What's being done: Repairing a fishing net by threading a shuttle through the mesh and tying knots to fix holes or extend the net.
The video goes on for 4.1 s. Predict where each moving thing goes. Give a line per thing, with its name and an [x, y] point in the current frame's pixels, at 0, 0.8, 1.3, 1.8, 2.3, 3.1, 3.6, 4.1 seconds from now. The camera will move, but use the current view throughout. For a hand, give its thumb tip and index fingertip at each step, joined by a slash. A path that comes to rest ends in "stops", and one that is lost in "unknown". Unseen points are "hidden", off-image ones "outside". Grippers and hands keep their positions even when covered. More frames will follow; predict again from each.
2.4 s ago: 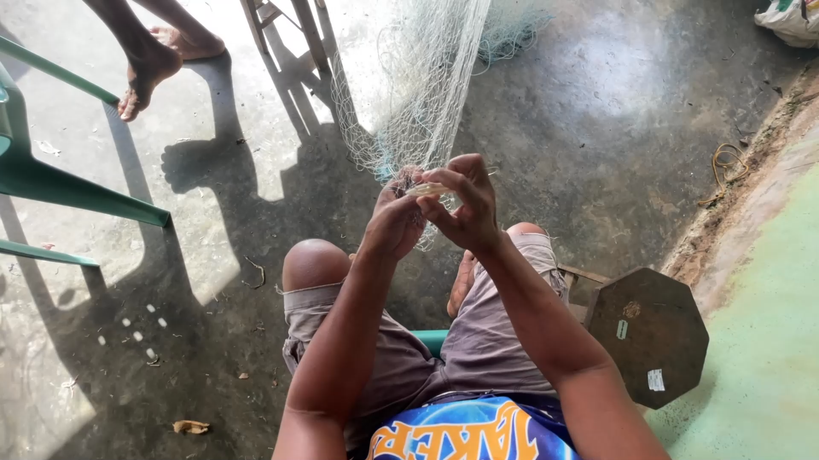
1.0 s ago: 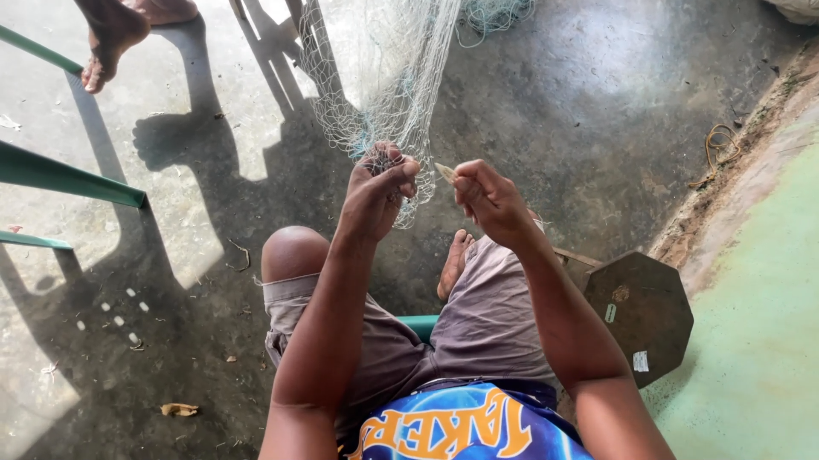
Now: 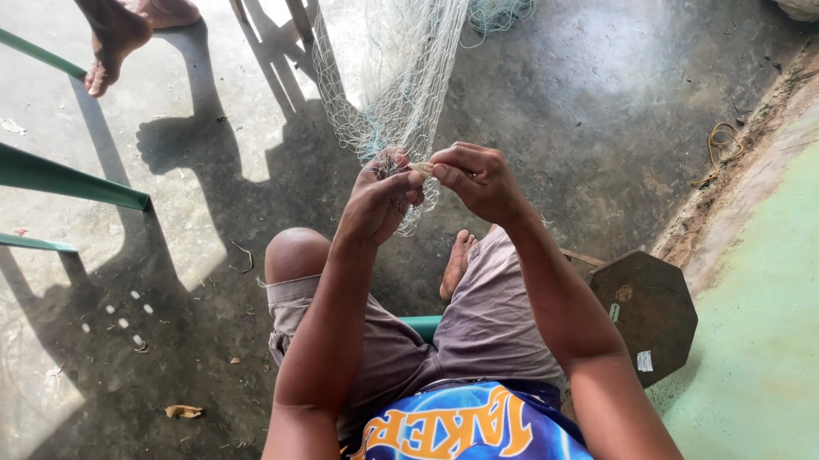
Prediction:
white mesh fishing net: [388, 79] [394, 64] [394, 72] [398, 82] [403, 88] [389, 82] [407, 78] [468, 105]
white netting shuttle: [426, 169] [480, 190] [508, 202] [456, 281] [444, 293] [449, 307] [575, 271] [636, 288]
left hand: [421, 178]/[403, 160] [427, 168]/[412, 163] [428, 159]/[408, 151] [430, 175]/[410, 160] [433, 175]/[427, 168] [430, 154]/[425, 173] [437, 183]/[424, 174] [443, 194]/[429, 178]
right hand: [433, 163]/[427, 166] [422, 173]/[420, 148] [489, 201]/[481, 197] [433, 283]/[426, 280] [425, 292]/[415, 290] [431, 305]/[424, 311] [540, 275]/[528, 274] [634, 264]/[609, 254]

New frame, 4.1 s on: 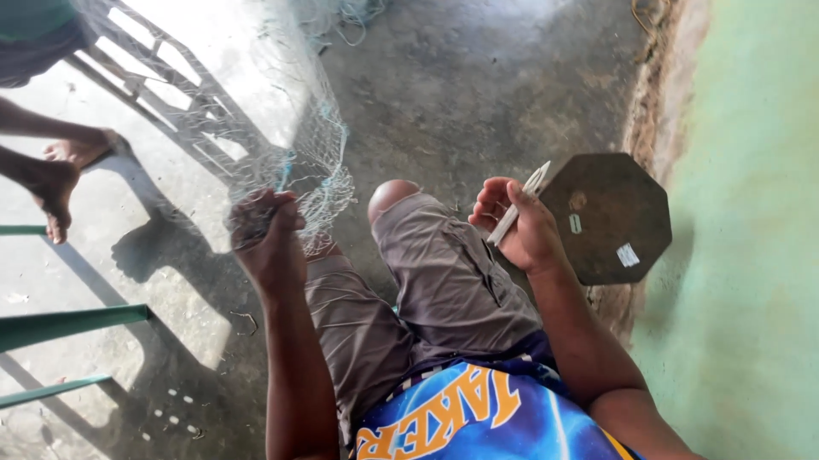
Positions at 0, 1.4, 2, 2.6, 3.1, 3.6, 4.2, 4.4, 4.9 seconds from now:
white mesh fishing net: [269, 121] [337, 142] [247, 123] [239, 104] [257, 115] [251, 126] [249, 132] stops
white netting shuttle: [518, 204] [500, 252] stops
small razor blade: [575, 224] [554, 235] [468, 215] [355, 188] [354, 163] [358, 163] stops
left hand: [295, 204]/[272, 198] [289, 214]/[263, 217] [299, 202]/[272, 197] [328, 183]/[306, 172] [338, 178]/[314, 168] [333, 182]/[309, 174] [331, 185]/[308, 177] stops
right hand: [509, 184]/[488, 185] [548, 240]/[555, 233] [502, 212]/[503, 199] [355, 187]/[357, 181] [344, 173]/[347, 160] [349, 168]/[350, 164] [352, 171]/[353, 166] stops

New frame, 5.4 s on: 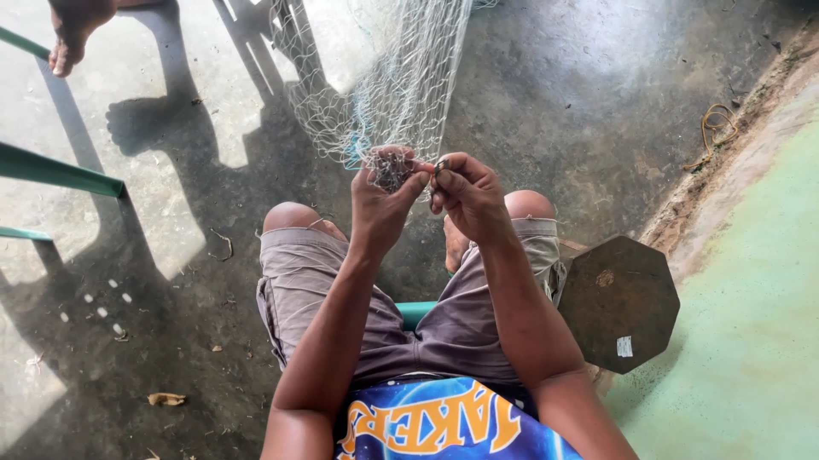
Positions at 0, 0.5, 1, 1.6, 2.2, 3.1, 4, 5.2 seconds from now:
white mesh fishing net: [381, 83] [373, 101] [383, 125] [420, 135] [424, 127] [421, 167] [437, 123] [496, 182]
white netting shuttle: [550, 302] [550, 302] [550, 302] [550, 302] [631, 318] [610, 313] stops
small razor blade: [439, 166] hidden hidden [758, 266] [600, 283] stops
left hand: [431, 175]/[411, 154] [356, 160]/[348, 154] [354, 160]/[347, 154] [370, 160]/[362, 153] [375, 161]/[370, 155] [243, 256]/[248, 245] [262, 251]/[262, 250] [268, 352]/[264, 351]
right hand: [443, 175]/[440, 169] [570, 241]/[570, 238] outside [769, 277]/[764, 278] [648, 315]/[649, 314] [635, 215]/[632, 207] [589, 269]/[580, 268] [667, 339]/[666, 337]

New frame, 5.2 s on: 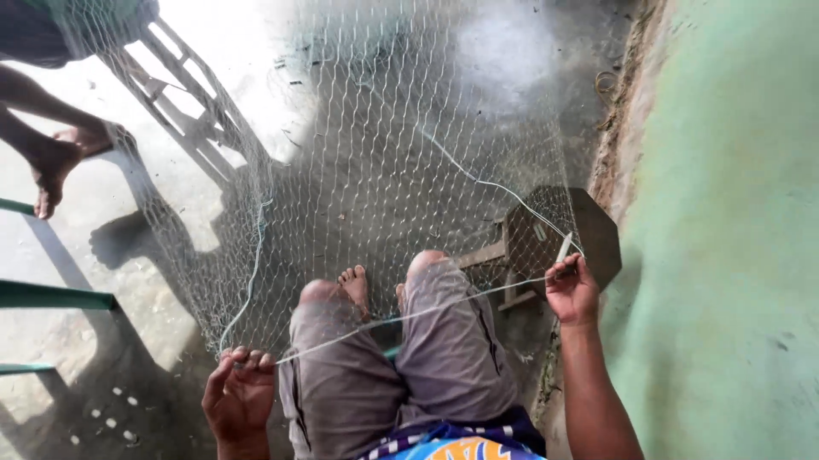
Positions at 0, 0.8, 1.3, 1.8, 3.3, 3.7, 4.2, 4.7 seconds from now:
white mesh fishing net: [377, 172] [398, 246] [370, 298] [353, 305] [384, 315] [371, 321] [372, 315] [384, 321]
left hand: [229, 361]/[227, 362] [267, 457]/outside outside outside outside outside outside [289, 452]/[288, 453]
right hand: [579, 257]/[576, 255] [610, 331]/[607, 335] [576, 337]/[574, 349] [565, 333]/[563, 346] [547, 336]/[546, 340] [515, 364]/[519, 367] [543, 343]/[536, 346] [544, 345]/[536, 348]

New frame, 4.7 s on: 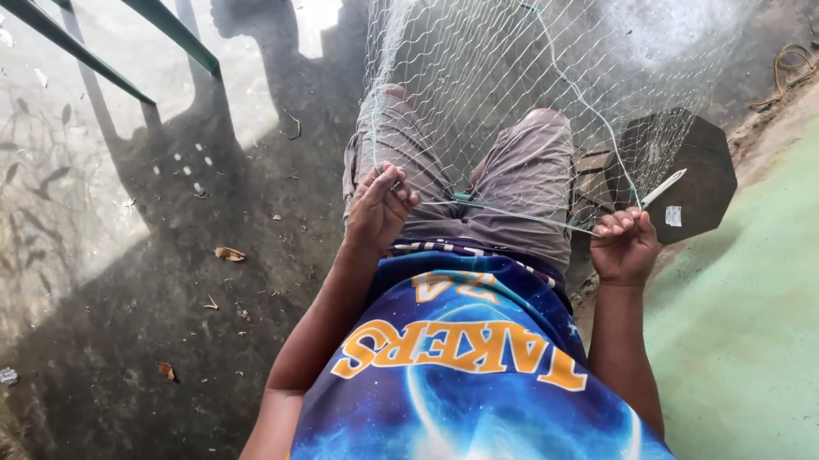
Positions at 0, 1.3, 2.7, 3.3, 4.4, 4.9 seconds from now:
white mesh fishing net: [518, 102] [517, 89] [561, 48] [501, 36] [548, 56] [564, 43]
left hand: [390, 170]/[391, 168] [393, 163]/[383, 162] [482, 173]/[519, 191] [250, 182]/[272, 169] [352, 185]/[352, 181] [366, 174]/[377, 178]
right hand: [646, 215]/[639, 212] [648, 210]/[639, 207] [531, 204]/[526, 203] [720, 108]/[709, 106] [703, 218]/[691, 205] [738, 210]/[723, 197]

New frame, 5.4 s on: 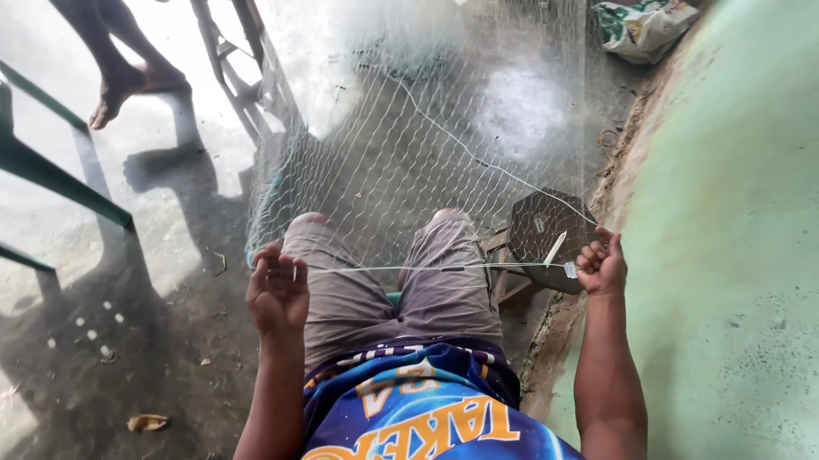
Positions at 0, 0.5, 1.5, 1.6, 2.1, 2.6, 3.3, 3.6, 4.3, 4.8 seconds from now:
white mesh fishing net: [429, 141] [436, 161] [436, 157] [438, 156] [478, 129] [477, 113] [419, 164] [416, 176] [409, 179] [422, 151]
left hand: [261, 261]/[261, 257] [251, 283]/[250, 280] [254, 292]/[253, 290] [263, 292]/[263, 288] [317, 282]/[319, 279] [322, 282]/[321, 280] [250, 285]/[253, 279] [253, 282]/[256, 276] [275, 262]/[285, 256] [314, 211]/[323, 207]
right hand: [620, 231]/[600, 227] [619, 247]/[609, 235] [612, 259]/[602, 246] [622, 255]/[611, 242] [668, 255]/[657, 240] [676, 253]/[663, 237] [599, 238]/[577, 234] [595, 236]/[568, 233] [560, 246]/[553, 248] [540, 232]/[536, 236]

